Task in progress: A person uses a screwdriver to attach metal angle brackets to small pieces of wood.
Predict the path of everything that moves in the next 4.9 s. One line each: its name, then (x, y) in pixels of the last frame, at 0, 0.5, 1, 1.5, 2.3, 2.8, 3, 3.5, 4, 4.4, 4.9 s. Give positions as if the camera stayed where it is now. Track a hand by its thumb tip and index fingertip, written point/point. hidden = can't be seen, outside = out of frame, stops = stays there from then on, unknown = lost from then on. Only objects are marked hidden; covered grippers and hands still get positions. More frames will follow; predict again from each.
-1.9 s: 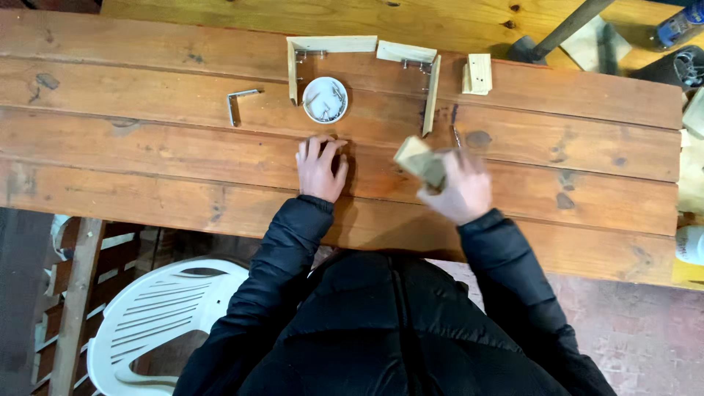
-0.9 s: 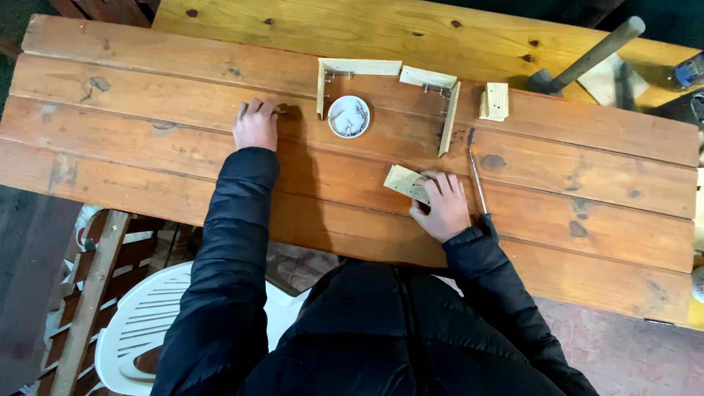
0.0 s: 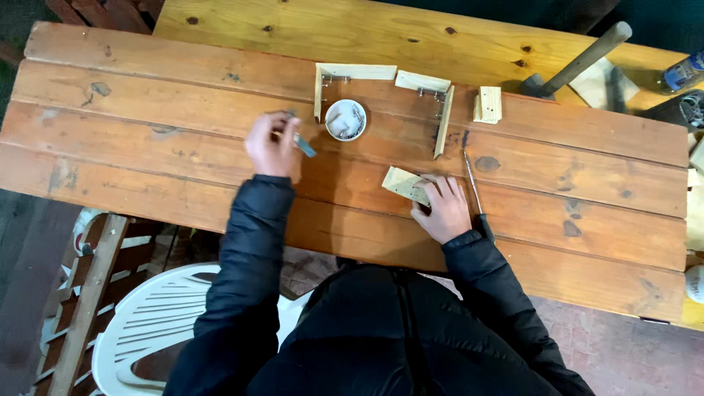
small drilled wood piece: (405, 187) (410, 183) (407, 187) (407, 187) (388, 200) (388, 202) (386, 200) (383, 195) stops
small drilled wood piece: (409, 184) (420, 181) (440, 181) stops
metal angle bracket: (297, 139) (376, 170) (381, 175) (381, 177) (388, 180) (389, 183) (392, 182) (391, 179) stops
left hand: (298, 117)/(291, 120) (373, 160)/(366, 155) (376, 165)/(374, 163) (378, 167)/(376, 164) (384, 171)/(379, 169) (383, 170)/(381, 167) (391, 171)/(388, 167) (389, 167)/(389, 165) (389, 167)/(388, 159) (388, 179)/(389, 169) (390, 183)/(389, 169)
right hand: (416, 203)/(417, 189) (413, 203)/(425, 190) (432, 202)/(448, 191) (426, 196)/(438, 192) (389, 222)/(393, 200) (391, 223)/(391, 202) (385, 221)/(388, 201) stops

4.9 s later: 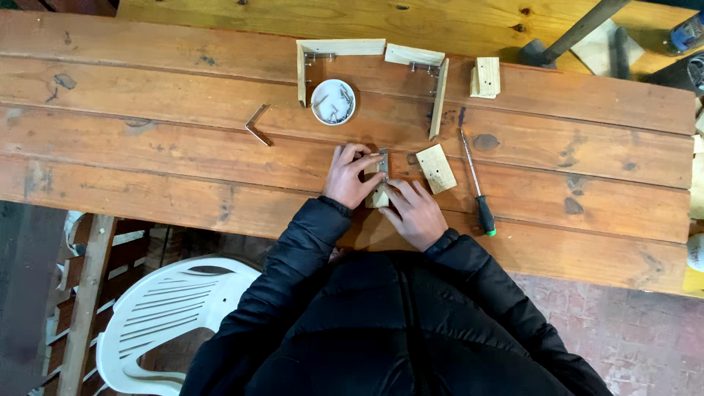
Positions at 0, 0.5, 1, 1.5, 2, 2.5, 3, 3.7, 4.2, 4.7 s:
small metal screw: hidden hidden hidden (339, 84) (392, 168) (384, 165) stops
right hand: (380, 206)/(383, 188) (371, 110)/(371, 111) (341, 93)/(348, 96) (342, 86)/(347, 86) (396, 168)/(395, 164) (383, 166)/(384, 163) (383, 165)/(386, 160) (384, 180)/(386, 164) (392, 180)/(388, 165) (453, 181)/(463, 169)

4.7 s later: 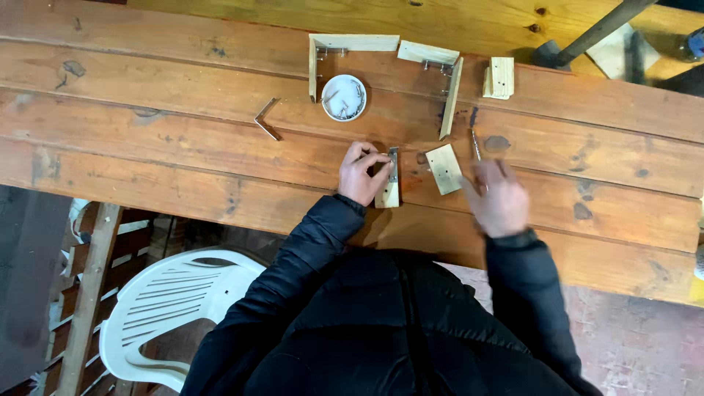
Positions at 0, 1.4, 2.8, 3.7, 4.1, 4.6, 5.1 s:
screwdriver with black and green handle: (483, 181) (428, 139) (408, 145) (402, 146) (410, 152) (399, 154) (402, 146)
right hand: (464, 182)/(475, 170) (435, 135)/(447, 107) (407, 150)/(402, 125) (401, 154)/(397, 130) (392, 162)/(395, 151) (397, 158)/(388, 141) (399, 151)/(391, 134)

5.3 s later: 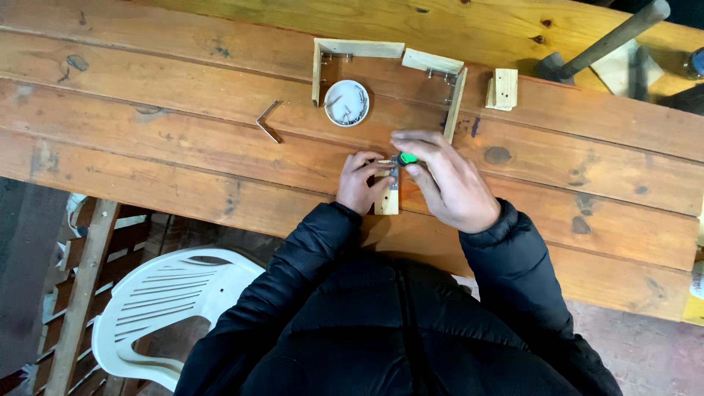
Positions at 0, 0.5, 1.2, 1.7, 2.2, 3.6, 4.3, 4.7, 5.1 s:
screwdriver with black and green handle: (404, 158) (409, 145) (413, 135) (415, 130) (410, 132) hidden (549, 176) (539, 196) (486, 195)
right hand: (409, 162)/(393, 144) (404, 163)/(395, 149) (394, 162)/(390, 144) (406, 160)/(395, 145) (412, 164)/(391, 151) (399, 167)/(395, 169) (556, 180)/(595, 188) (532, 210)/(550, 219) (500, 145)/(511, 145)

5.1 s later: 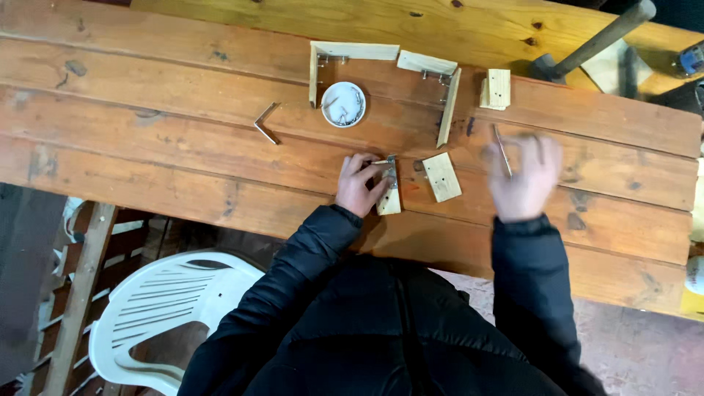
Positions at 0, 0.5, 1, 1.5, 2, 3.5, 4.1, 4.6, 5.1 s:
screwdriver with black and green handle: (509, 172) (509, 172) (509, 172) (509, 172) (509, 172) (509, 172) (525, 190) (486, 174) (438, 176)
small metal screw: hidden hidden (342, 100) (400, 183) (395, 183) stops
right hand: (494, 141)/(505, 141) (346, 110)/(348, 112) (341, 100)/(345, 99) (407, 183)/(405, 182) (395, 186)/(398, 186) (397, 182)/(397, 181) (519, 210)/(531, 193) (492, 169)/(524, 143) (451, 170)/(457, 149)

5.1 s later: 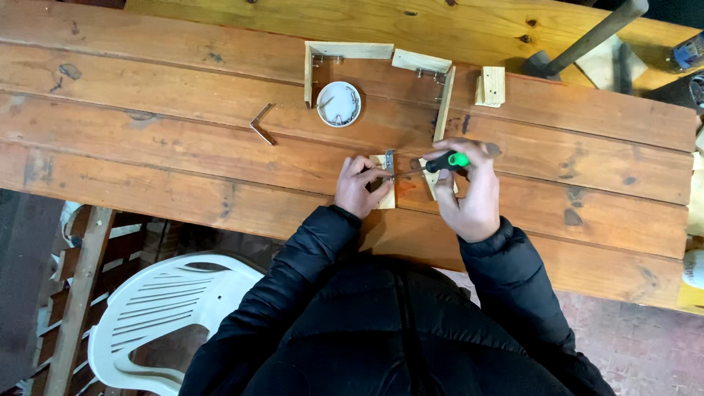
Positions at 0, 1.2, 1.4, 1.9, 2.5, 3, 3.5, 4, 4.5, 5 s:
screwdriver with black and green handle: (429, 167) (403, 171) (405, 172) (412, 165) (417, 171) (409, 167) (411, 167) (414, 161) (406, 155) (406, 162)
right hand: (447, 166)/(452, 145) (407, 176)/(400, 165) (402, 178)/(402, 161) (418, 169)/(401, 148) (395, 178)/(399, 173) (412, 172)/(403, 156) (412, 176)/(399, 164) (407, 171)/(413, 156) (407, 166)/(392, 145) (397, 170)/(414, 160)

